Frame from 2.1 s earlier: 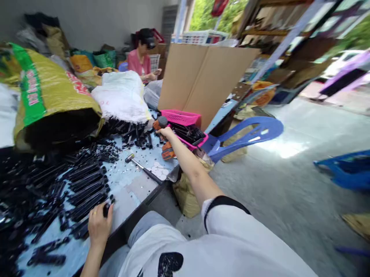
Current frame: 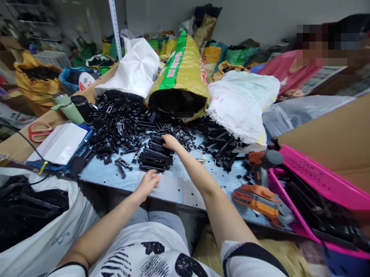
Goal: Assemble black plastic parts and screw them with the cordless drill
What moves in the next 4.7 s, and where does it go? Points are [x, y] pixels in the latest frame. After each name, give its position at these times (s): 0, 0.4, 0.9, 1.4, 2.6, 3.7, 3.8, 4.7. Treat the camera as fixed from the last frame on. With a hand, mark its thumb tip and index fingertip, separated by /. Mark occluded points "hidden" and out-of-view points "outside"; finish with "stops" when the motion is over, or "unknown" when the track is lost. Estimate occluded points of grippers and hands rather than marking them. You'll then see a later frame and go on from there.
bunch of assembled black plastic parts: [156, 155] [158, 163] [73, 195] [13, 210] hidden hidden hidden hidden
short black plastic link: hidden hidden hidden hidden [137, 171] [150, 176] [151, 177] [155, 172]
left hand: [159, 172]/[158, 171] [157, 159]/[157, 163] [69, 200]/[72, 193] [8, 209]/outside [131, 176]/[137, 169] [150, 177]/[150, 179] [150, 178]/[150, 178] [156, 175]/[158, 166]
right hand: [165, 145]/[162, 140] [158, 158]/[159, 153] [80, 206]/[81, 171] [31, 214]/[27, 191] unknown

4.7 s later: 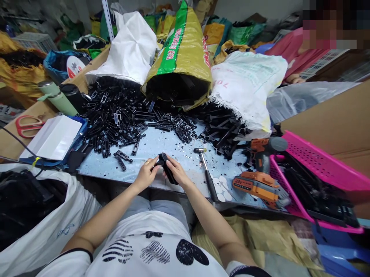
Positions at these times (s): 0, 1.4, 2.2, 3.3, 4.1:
long black plastic housing: [168, 168] [169, 168] [168, 166] [153, 167] [152, 168]
left hand: [158, 165]/[160, 156] [161, 163]/[164, 156] [158, 160]/[162, 152] [168, 176]/[168, 166] [169, 179]/[166, 168]
right hand: [167, 161]/[163, 153] [167, 158]/[165, 148] [165, 160]/[162, 149] [173, 180]/[176, 177] [173, 175]/[177, 171]

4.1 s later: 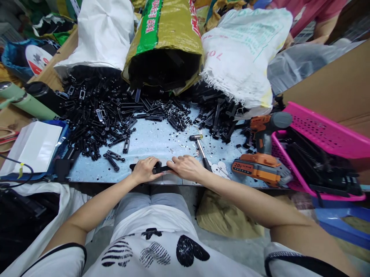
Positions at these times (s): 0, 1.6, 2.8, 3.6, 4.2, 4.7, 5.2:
long black plastic housing: [146, 166] [152, 166] [162, 166] [151, 167] [153, 167] [154, 171] [171, 193]
forked black plastic arm: [170, 168] [178, 169] [189, 166] [184, 168] [184, 168] [176, 174] hidden
left hand: [165, 175]/[160, 164] [134, 161]/[137, 160] [167, 170]/[166, 161] [150, 179]/[143, 185] [149, 177]/[147, 179] [159, 172]/[153, 171] [154, 203]/[165, 175]
right hand: [168, 170]/[172, 165] [215, 142]/[216, 145] [167, 173]/[166, 162] [156, 171]/[152, 160] [141, 174]/[136, 166] [175, 179]/[185, 175] [163, 171]/[153, 160]

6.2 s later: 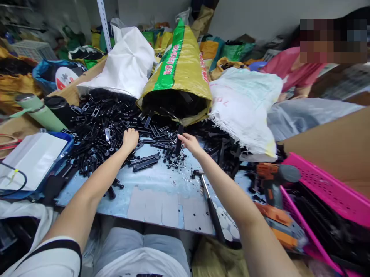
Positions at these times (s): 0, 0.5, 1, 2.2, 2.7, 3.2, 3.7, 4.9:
long black plastic housing: [179, 141] [162, 190] [160, 200] [153, 200] [142, 198] [142, 199] [142, 202] [152, 200]
short black plastic link: hidden [132, 159] [146, 197] hidden hidden hidden hidden [143, 209]
forked black plastic arm: hidden hidden hidden [227, 148] [184, 177] [168, 210] [169, 212] [181, 211]
left hand: [135, 136]/[136, 135] [134, 168]/[138, 166] [144, 200]/[148, 191] [151, 205]/[162, 202] [152, 203]/[156, 195] [161, 218]/[158, 197] [161, 217]/[156, 201] [133, 190]/[135, 192]
right hand: [177, 135]/[177, 139] [166, 194]/[170, 181] [157, 198]/[154, 184] [221, 154]/[214, 154] [194, 183]/[191, 182] [167, 217]/[172, 211] [169, 217]/[173, 211] [185, 156]/[184, 156]

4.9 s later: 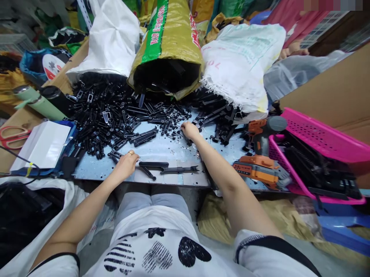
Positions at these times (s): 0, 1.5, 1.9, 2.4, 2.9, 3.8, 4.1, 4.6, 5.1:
long black plastic housing: [154, 165] [157, 168] [156, 164] [170, 220] [156, 199] [153, 146] [152, 139] [148, 141] [148, 141]
forked black plastic arm: [180, 169] [185, 170] [171, 169] hidden hidden hidden hidden hidden hidden
long black plastic housing: hidden hidden hidden hidden hidden hidden hidden [167, 94] [170, 172]
left hand: [136, 158]/[139, 161] [164, 171]/[163, 162] [158, 169]/[156, 164] unknown
right hand: [182, 128]/[181, 128] [169, 174]/[165, 163] [171, 174]/[179, 165] [174, 224]/[174, 215] [157, 173]/[152, 163] [149, 125]/[152, 121] [160, 88]/[167, 85] [175, 104]/[176, 104] [179, 180]/[177, 171]

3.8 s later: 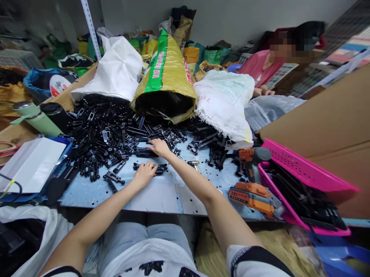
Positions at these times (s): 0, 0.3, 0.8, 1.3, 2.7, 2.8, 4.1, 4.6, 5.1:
long black plastic housing: [150, 168] [150, 160] [147, 162] stops
long black plastic housing: hidden hidden [166, 118] [169, 198] [168, 185] [168, 182] [165, 187] [161, 192] [153, 193]
short black plastic link: hidden hidden hidden hidden [147, 184] [150, 179] [154, 189] hidden hidden
left hand: [154, 175]/[157, 167] [148, 163]/[148, 153] [121, 130]/[114, 132] [119, 134]/[115, 132] [146, 185]/[149, 178] [150, 181]/[152, 175] [156, 192]/[159, 181] [153, 188]/[156, 175] [156, 195]/[164, 192]
right hand: [149, 146]/[151, 142] [160, 113]/[166, 110] [173, 129]/[174, 128] [178, 208]/[176, 197] [167, 180]/[164, 173] [166, 180]/[167, 170] [161, 192]/[157, 177] [178, 161]/[174, 157] [203, 140]/[201, 144]

